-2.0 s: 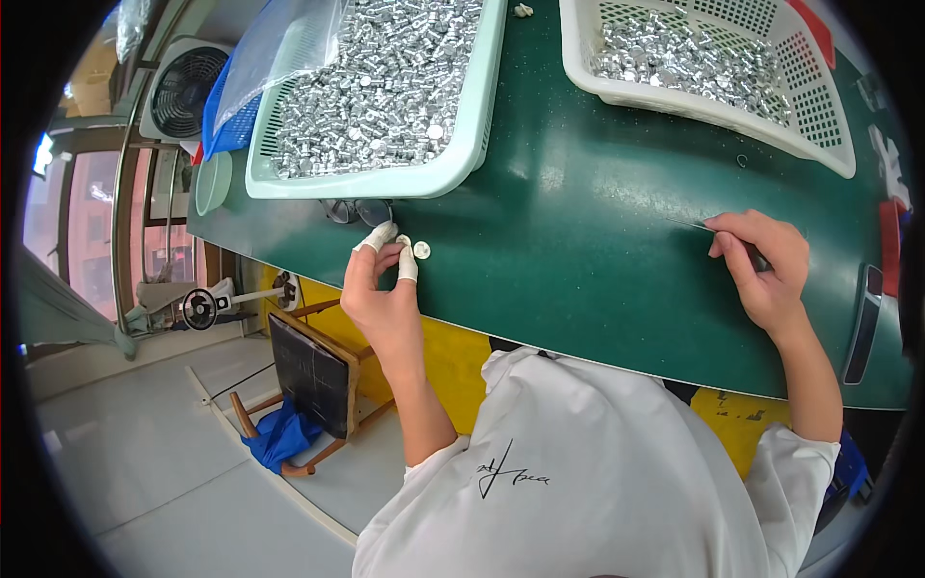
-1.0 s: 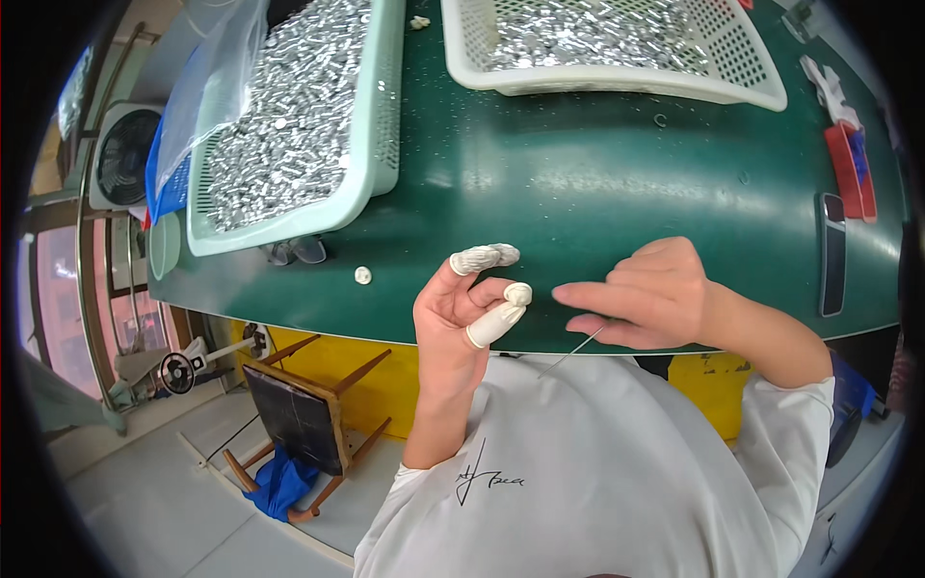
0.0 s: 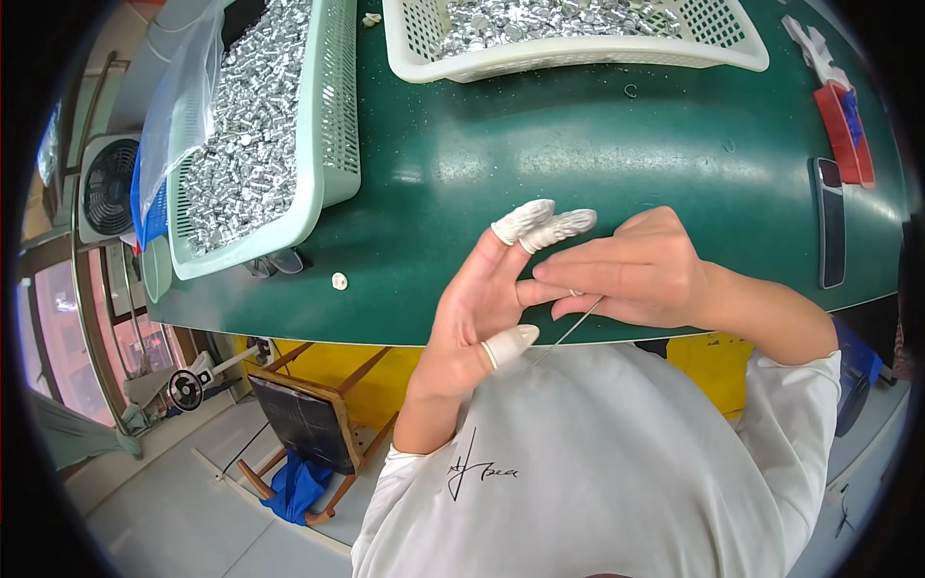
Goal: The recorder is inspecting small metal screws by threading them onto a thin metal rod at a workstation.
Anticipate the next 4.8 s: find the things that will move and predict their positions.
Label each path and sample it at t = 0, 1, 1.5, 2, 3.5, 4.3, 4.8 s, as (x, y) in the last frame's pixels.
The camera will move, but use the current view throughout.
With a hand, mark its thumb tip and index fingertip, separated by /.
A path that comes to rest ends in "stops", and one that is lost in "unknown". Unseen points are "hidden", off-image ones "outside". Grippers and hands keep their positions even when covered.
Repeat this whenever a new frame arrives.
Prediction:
thin metal rod: (581, 319) (581, 314) (590, 275) (586, 237) (578, 174) (576, 190) (571, 187)
white rubber finger cot: (575, 292) (565, 284) (486, 266) hidden hidden hidden hidden
left hand: (539, 338)/(534, 197) (544, 302)/(550, 202) (452, 269)/(465, 229) (199, 198)/(194, 185) (502, 184)/(505, 138) (513, 196)/(520, 150) (511, 196)/(512, 142)
right hand: (561, 310)/(554, 277) (562, 294)/(553, 274) (583, 277)/(574, 235) (596, 233)/(585, 211) (616, 182)/(591, 165) (623, 194)/(594, 176) (621, 196)/(595, 175)

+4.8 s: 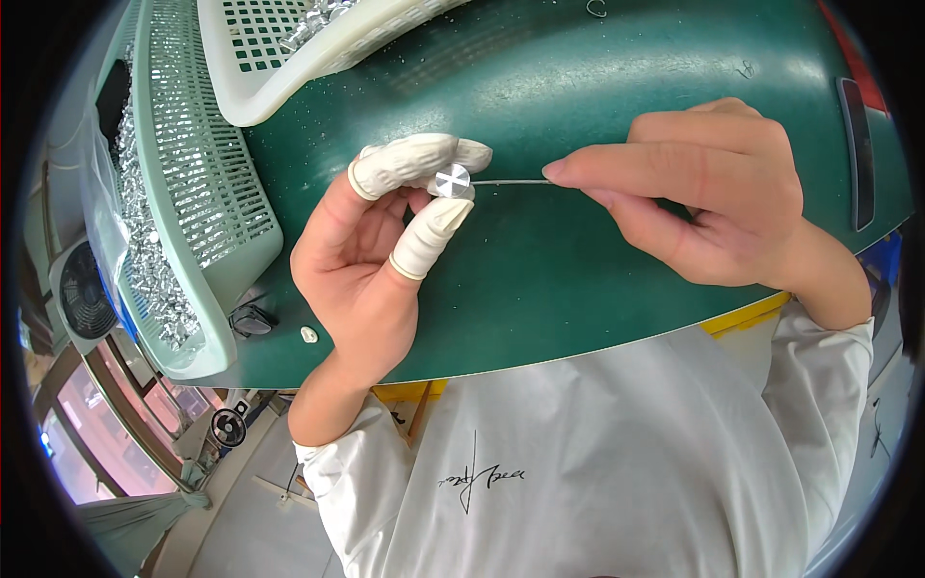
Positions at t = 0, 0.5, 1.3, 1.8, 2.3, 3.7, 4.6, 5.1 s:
thin metal rod: (535, 182) (536, 200) (555, 230) (541, 217) (547, 225) (525, 103) (590, 51) (604, 125)
small silver screw: (452, 182) (475, 211) (512, 238) (499, 216) (509, 239) (417, 176) (446, 152) (428, 152)
left hand: (451, 217)/(429, 141) (486, 236)/(471, 177) (510, 240)/(505, 207) (490, 226)/(484, 189) (486, 230)/(487, 209) (438, 200)/(400, 147) (445, 173)/(431, 136) (441, 175)/(413, 125)
right hand: (611, 173)/(567, 163) (605, 196)/(564, 192) (601, 212)/(575, 208) (650, 232)/(562, 220) (694, 144)/(568, 204) (620, 107)/(554, 93) (611, 75)/(586, 79) (633, 109)/(609, 143)

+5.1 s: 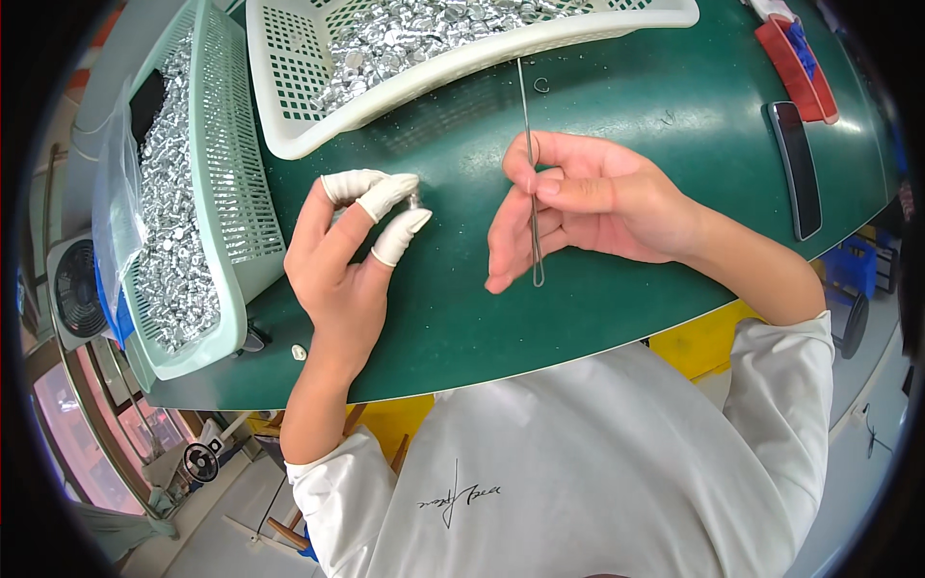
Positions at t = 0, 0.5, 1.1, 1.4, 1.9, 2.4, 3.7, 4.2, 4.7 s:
thin metal rod: (532, 173) (504, 293) (514, 248) (500, 255) (503, 250) (507, 257) (508, 297) (504, 300) (506, 290)
small silver screw: (413, 199) (434, 237) (434, 235) (438, 237) (439, 236) (458, 254) hidden (491, 304) (483, 295)
left hand: (422, 218)/(404, 178) (411, 255)/(429, 202) (414, 255)/(429, 198) (420, 256)/(432, 198) (424, 261)/(428, 201) (466, 285)/(461, 238) (475, 309)/(467, 286) (493, 328)/(485, 291) (484, 299)/(474, 272)
right hand: (548, 160)/(539, 187) (553, 292)/(538, 301) (538, 266)/(547, 275) (526, 272)/(516, 277) (522, 270)/(499, 264) (541, 277)/(530, 274) (540, 306)/(538, 310) (540, 306)/(523, 302) (539, 300)/(522, 298)

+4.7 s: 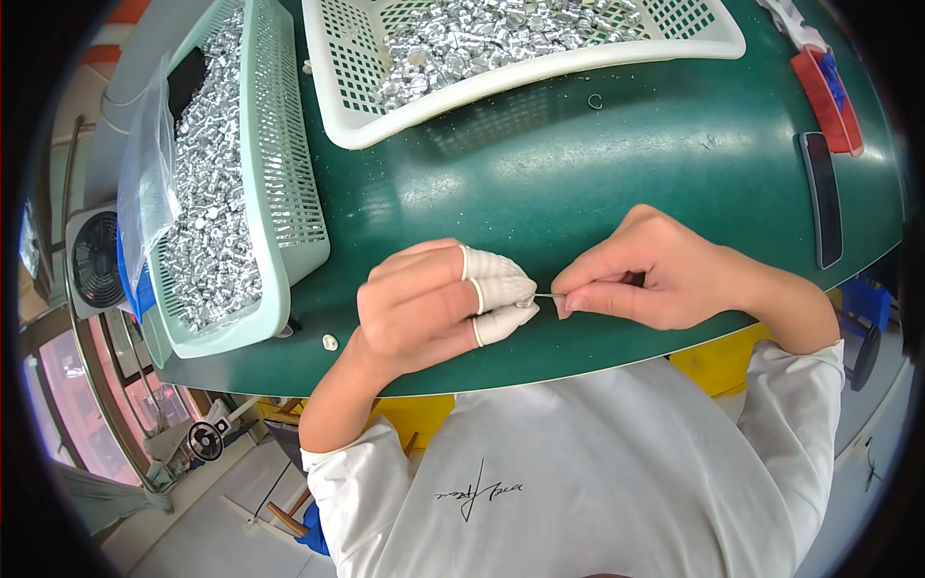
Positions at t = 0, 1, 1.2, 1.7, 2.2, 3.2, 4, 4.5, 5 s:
thin metal rod: (549, 295) (541, 282) (542, 278) (544, 299) (555, 289) (598, 201) (589, 212) (591, 227) (566, 244)
small silver screw: (525, 299) (511, 281) (511, 280) (528, 300) (529, 292) (448, 222) (455, 195) (475, 209) (494, 224)
left hand: (526, 303)/(522, 275) (514, 304)/(506, 272) (515, 298)/(510, 269) (534, 320)/(530, 285) (530, 304)/(519, 273) (457, 240)/(447, 194) (445, 211)/(440, 171) (477, 203)/(472, 190) (476, 240)/(488, 191)
right hand: (580, 307)/(563, 304) (584, 291)/(576, 268) (579, 288)/(571, 268) (568, 309)/(556, 298) (568, 302)/(564, 289) (638, 212)/(630, 207) (624, 226)/(623, 220) (626, 236)/(629, 229) (601, 259)/(592, 248)

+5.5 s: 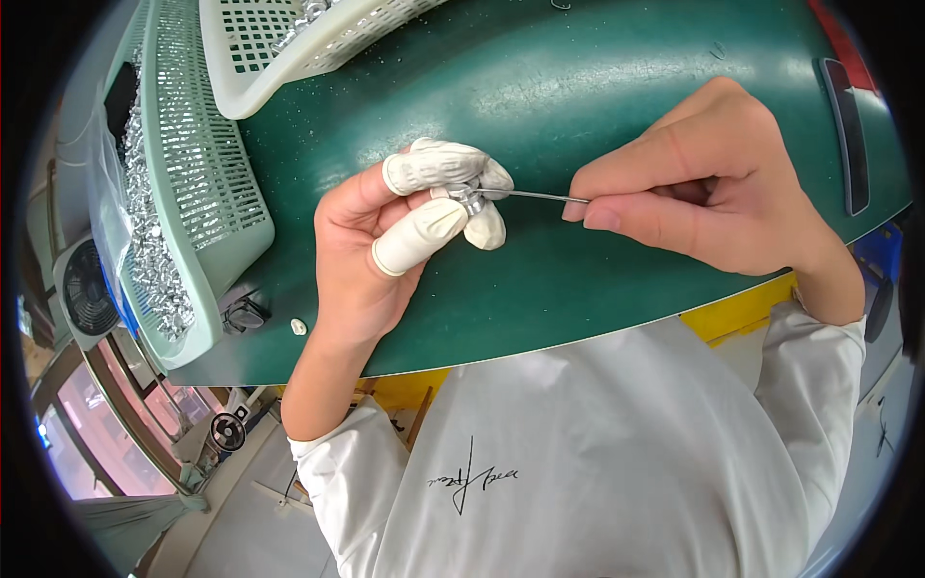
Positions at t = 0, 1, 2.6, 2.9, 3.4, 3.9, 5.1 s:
thin metal rod: (549, 197) (563, 252) (558, 250) (553, 261) (554, 281) (555, 265) (541, 229)
small silver screw: (468, 198) (528, 258) (482, 245) (510, 257) (524, 282) (517, 267) (505, 222)
left hand: (449, 220)/(463, 144) (520, 269)/(519, 233) (501, 268)/(491, 220) (497, 272)/(489, 226) (527, 304)/(510, 251) (523, 284)/(508, 243) (501, 235)/(493, 191)
right hand: (604, 212)/(582, 203) (576, 275)/(586, 251) (588, 274)/(592, 251) (588, 281)/(591, 265) (591, 285)/(587, 268) (594, 277)/(589, 260) (578, 230)/(575, 216)

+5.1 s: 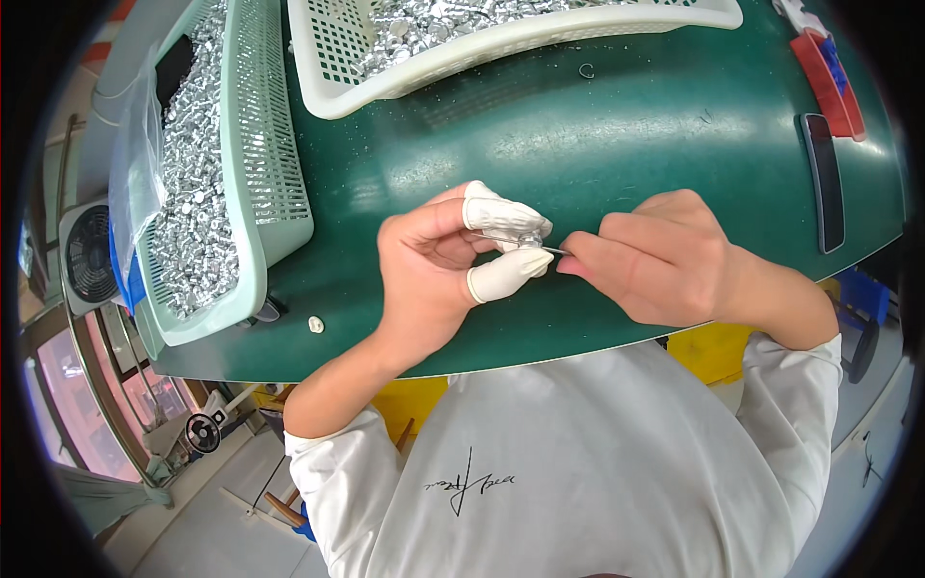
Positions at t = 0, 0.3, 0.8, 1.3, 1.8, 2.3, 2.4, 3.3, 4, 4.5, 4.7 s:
thin metal rod: (555, 251) (559, 249) (562, 245) (566, 247) (563, 241) (562, 249) (562, 248) (564, 272) (552, 276) stops
small silver screw: (529, 241) (532, 241) (515, 232) (436, 220) (493, 214) (493, 221) (494, 220) (539, 269) (526, 273) (498, 261) (521, 274)
left hand: (525, 251)/(523, 215) (530, 257)/(529, 215) (516, 254)/(509, 217) (448, 238)/(424, 208) (471, 232)/(493, 174) (474, 247)/(487, 187) (477, 244)/(488, 188) (538, 284)/(539, 240) (531, 288)/(524, 251) (519, 281)/(507, 243) (527, 285)/(516, 250)
right hand: (584, 256)/(584, 241) (584, 253)/(585, 239) (591, 254)/(593, 239) (606, 265)/(599, 256) (600, 267)/(571, 233) (606, 265)/(573, 239) (605, 266)/(575, 240) (590, 297)/(596, 272) (596, 296)/(579, 276) (586, 296)/(584, 276) (585, 289)/(582, 270)

